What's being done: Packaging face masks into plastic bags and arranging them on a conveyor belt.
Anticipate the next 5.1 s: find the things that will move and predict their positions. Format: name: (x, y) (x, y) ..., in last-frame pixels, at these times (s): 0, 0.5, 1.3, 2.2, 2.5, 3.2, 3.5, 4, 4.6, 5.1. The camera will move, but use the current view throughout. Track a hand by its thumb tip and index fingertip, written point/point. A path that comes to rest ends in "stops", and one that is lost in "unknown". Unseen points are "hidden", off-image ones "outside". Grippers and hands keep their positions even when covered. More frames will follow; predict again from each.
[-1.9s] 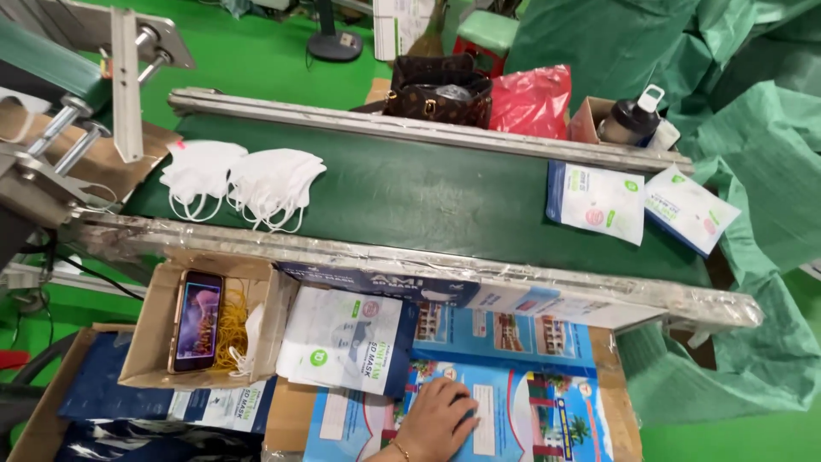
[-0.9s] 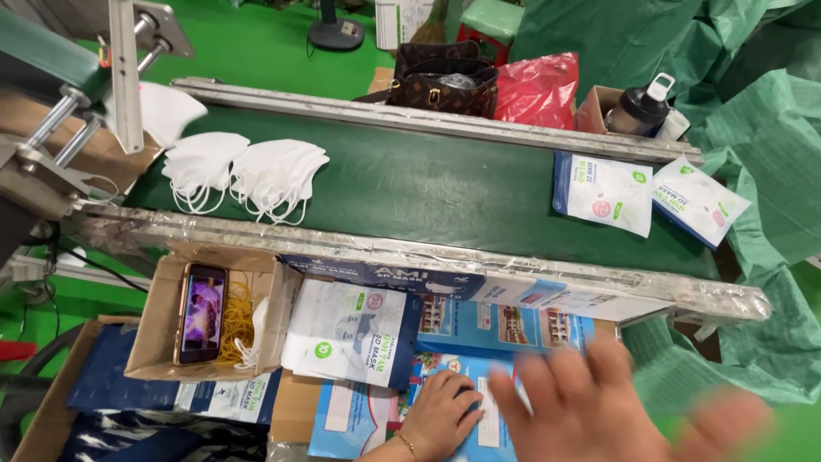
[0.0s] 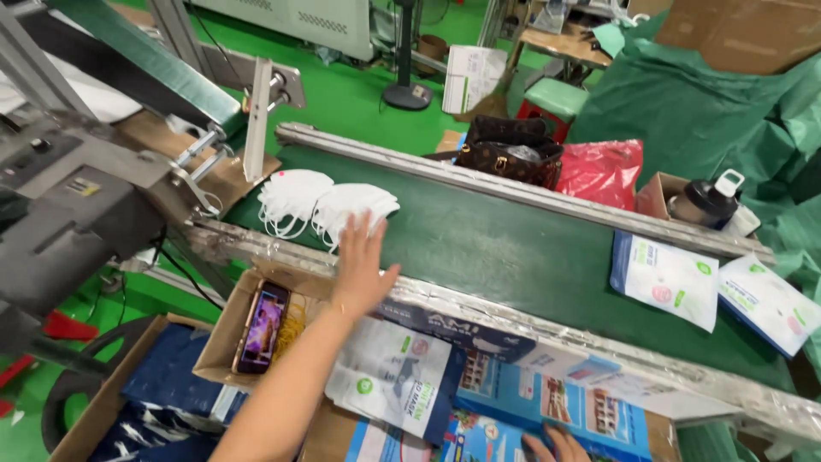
stack of white face masks: (355, 208) (418, 235) (496, 423) outside outside (497, 416) (491, 427) (486, 440) hidden hidden
white and blue plastic mask bag: (395, 376) (395, 376) (395, 376) (405, 372) (419, 369) (454, 399) (466, 456) outside (492, 451) outside
left hand: (397, 270)/(384, 224) (404, 250)/(402, 243) (479, 446)/(499, 380) (441, 395)/(440, 387) (455, 398)/(442, 396) (478, 428)/(469, 424) (468, 416)/(461, 390) (468, 413)/(463, 406) (468, 412)/(461, 404) (479, 442)/(474, 426)
right hand: (533, 449)/(528, 434) (526, 444)/(524, 426) (478, 443)/(500, 396) (555, 437)/(556, 429) outside/(503, 448) (494, 435)/(491, 422) (488, 461)/(480, 438) outside/(475, 460) outside/(489, 450) (485, 457)/(480, 426)

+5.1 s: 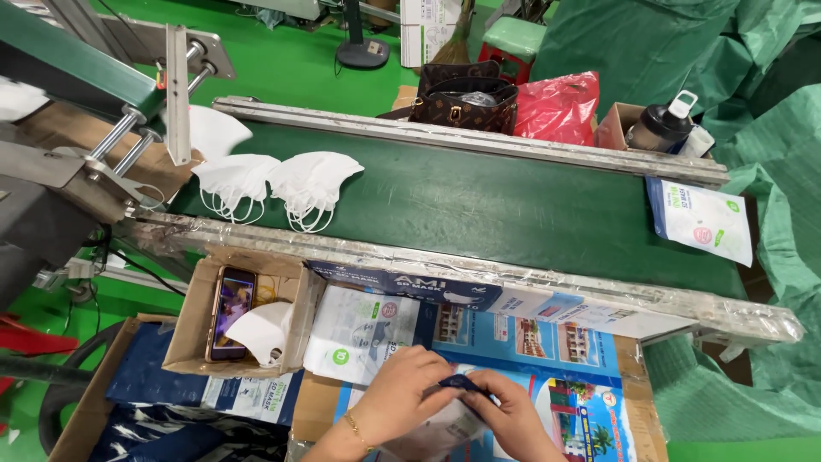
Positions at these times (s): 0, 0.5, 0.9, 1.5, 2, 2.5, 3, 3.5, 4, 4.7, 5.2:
stack of white face masks: (314, 181) (314, 181) (313, 178) (439, 283) (480, 370) (486, 373) (541, 390) (476, 407) (491, 378) hidden hidden
white and blue plastic mask bag: (439, 417) (421, 405) (691, 208) stops
white and blue plastic mask bag: (363, 335) (363, 335) (363, 335) (363, 335) (363, 335) (363, 335) (364, 339) (397, 337) (429, 339) (432, 426) (440, 409)
left hand: (452, 390)/(446, 377) (426, 360)/(420, 350) (333, 220)/(304, 168) (407, 287)/(421, 280) (462, 399)/(475, 328) (464, 395)/(479, 346) (419, 353)/(418, 340) (445, 355)/(433, 355) (464, 380)/(452, 380) (458, 373)/(452, 366) (445, 350)/(433, 355)
right hand: (465, 401)/(457, 374) (478, 396)/(483, 393) (495, 364)/(493, 347) (512, 344)/(490, 329) (466, 396)/(500, 337) (482, 385)/(486, 358) (554, 375)/(552, 356) (486, 395)/(481, 382) (485, 362)/(492, 358) (468, 420)/(461, 409) (473, 400)/(466, 389)

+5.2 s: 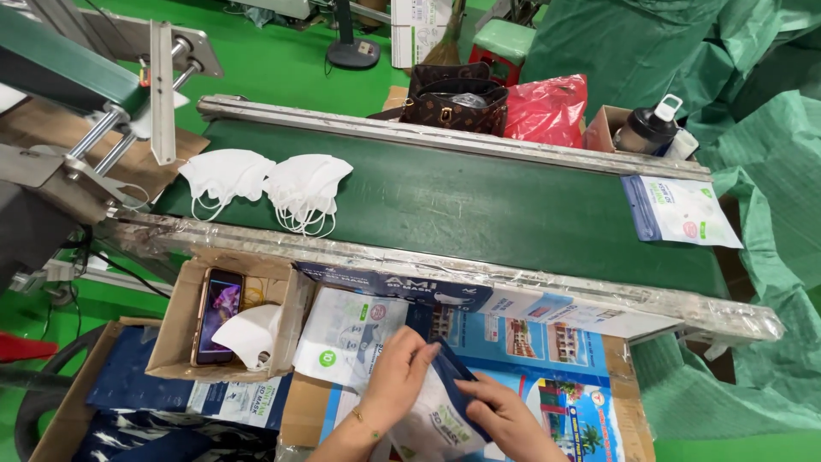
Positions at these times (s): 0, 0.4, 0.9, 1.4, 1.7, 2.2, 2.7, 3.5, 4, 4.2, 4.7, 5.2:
stack of white face masks: (307, 185) (307, 185) (307, 185) (311, 177) (388, 203) (472, 362) (471, 380) (551, 403) (449, 388) (480, 375) (474, 363) (465, 383)
white and blue plastic mask bag: (436, 411) (436, 425) (427, 410) (692, 225) stops
white and blue plastic mask bag: (350, 338) (350, 338) (350, 338) (350, 338) (350, 338) (350, 338) (350, 338) (360, 345) (414, 338) (426, 350) (415, 371) (425, 413)
left hand: (438, 354)/(427, 359) (449, 397)/(443, 390) (424, 366)/(423, 355) (327, 213)/(306, 173) (372, 216)/(376, 203) (452, 389)/(451, 313) (458, 398)/(468, 339) (406, 343)/(400, 335) (442, 372)/(436, 365) (449, 377)/(440, 378) (453, 375)/(444, 362) (438, 368)/(434, 364)
right hand: (465, 405)/(459, 394) (463, 402)/(460, 391) (497, 394)/(494, 395) (488, 369)/(487, 361) (493, 368)/(488, 360) (486, 383)/(506, 345) (453, 399)/(477, 356) (521, 385)/(520, 369) (463, 385)/(466, 371) (483, 368)/(487, 357) (462, 400)/(456, 387) (464, 420)/(454, 408)

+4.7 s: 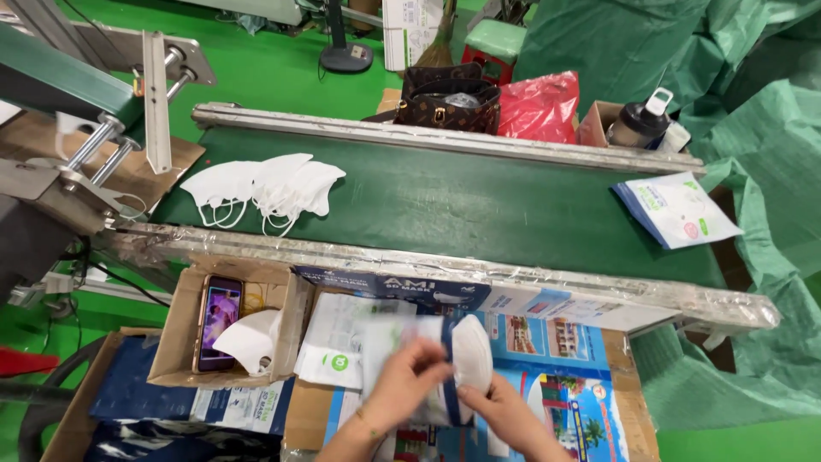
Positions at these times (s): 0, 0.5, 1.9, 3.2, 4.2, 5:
stack of white face masks: (471, 359) (463, 380) hidden hidden hidden hidden
stack of white face masks: (298, 187) (298, 187) (298, 187) (471, 376) (535, 384) (455, 389)
white and blue plastic mask bag: (410, 368) (421, 410) (422, 401) (686, 206) stops
white and blue plastic mask bag: (337, 339) (337, 339) (337, 339) (337, 339) (375, 348) (417, 337)
left hand: (450, 372)/(441, 359) (435, 365)/(430, 362) (415, 353)/(408, 344) (451, 406)/(467, 336) (432, 375)/(425, 368) (446, 380)/(435, 377)
right hand: (460, 397)/(453, 384) (462, 417)/(453, 405) (473, 395)/(477, 394) (467, 397)/(499, 344) (546, 377)/(540, 377) (466, 384)/(468, 371)

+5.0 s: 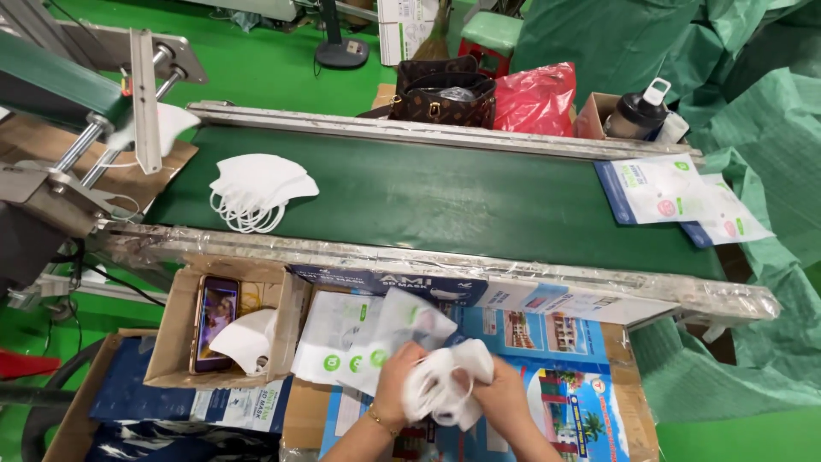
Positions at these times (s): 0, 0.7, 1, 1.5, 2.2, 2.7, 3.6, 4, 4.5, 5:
stack of white face masks: (262, 184) (262, 184) (262, 184) (262, 184) (262, 184) (262, 184) (367, 212) (487, 353) (503, 372) (553, 385)
white and blue plastic mask bag: (408, 331) (428, 416) (432, 414) (433, 403) (416, 399) (405, 397) (632, 182) stops
white and blue plastic mask bag: (363, 346) (363, 346) (363, 346) (363, 346) (363, 346) (363, 346) (363, 346) (363, 346) (363, 346) (399, 343)
left hand: (440, 372)/(430, 369) (446, 385)/(436, 369) (440, 366)/(429, 360) (445, 382)/(441, 375) (437, 382)/(435, 375) (427, 367)/(421, 365) (362, 236)/(366, 231) (448, 391)/(457, 310) (467, 387)/(481, 338) (437, 369)/(435, 352)
right hand: (461, 375)/(464, 363) (470, 414)/(458, 401) (466, 403)/(457, 380) (461, 388)/(458, 374) (453, 389)/(449, 367) (458, 387)/(464, 384) (501, 360)/(496, 332) (493, 388)/(505, 348) (484, 389)/(484, 366) (551, 380)/(547, 366)

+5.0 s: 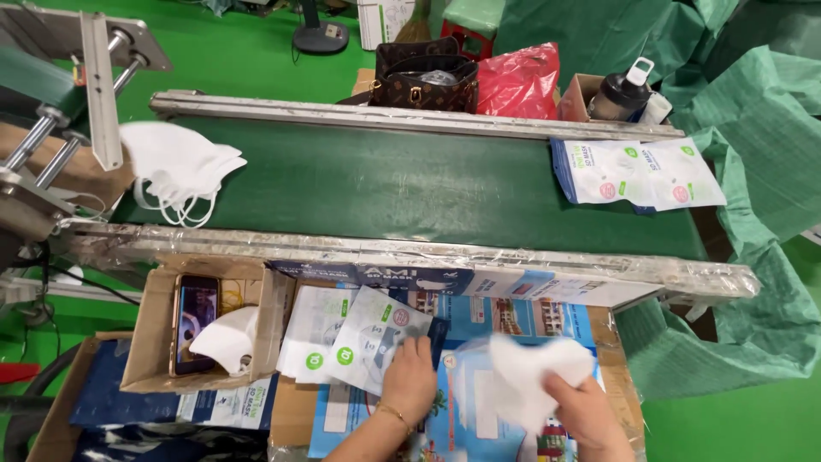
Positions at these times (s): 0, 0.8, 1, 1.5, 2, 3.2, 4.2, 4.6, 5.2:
stack of white face masks: (539, 377) (484, 352) (476, 362) hidden hidden hidden hidden hidden hidden
stack of white face masks: (190, 167) (190, 167) (190, 167) (190, 167) (190, 167) (372, 209) (462, 364) (501, 362) (443, 382)
white and blue plastic mask bag: (384, 341) (419, 329) (409, 357) (430, 414) (431, 412) (572, 175) stops
white and blue plastic mask bag: (312, 334) (312, 334) (312, 334) (312, 334) (312, 334) (312, 334) (312, 334) (344, 335) (366, 340)
left hand: (426, 364)/(424, 347) (444, 368)/(435, 370) (450, 368)/(445, 364) (448, 389)/(443, 364) (442, 379)/(441, 373) (355, 243)/(364, 225) (440, 388)/(449, 339) (400, 348)/(395, 330) (418, 350)/(409, 347)
right hand: (539, 371)/(535, 357) (465, 357)/(473, 347) (466, 378)/(462, 373) (463, 415)/(456, 408) (455, 383)/(450, 377) (494, 357)/(489, 330) (457, 385)/(458, 353) (518, 371)/(508, 354) (460, 382)/(454, 365)

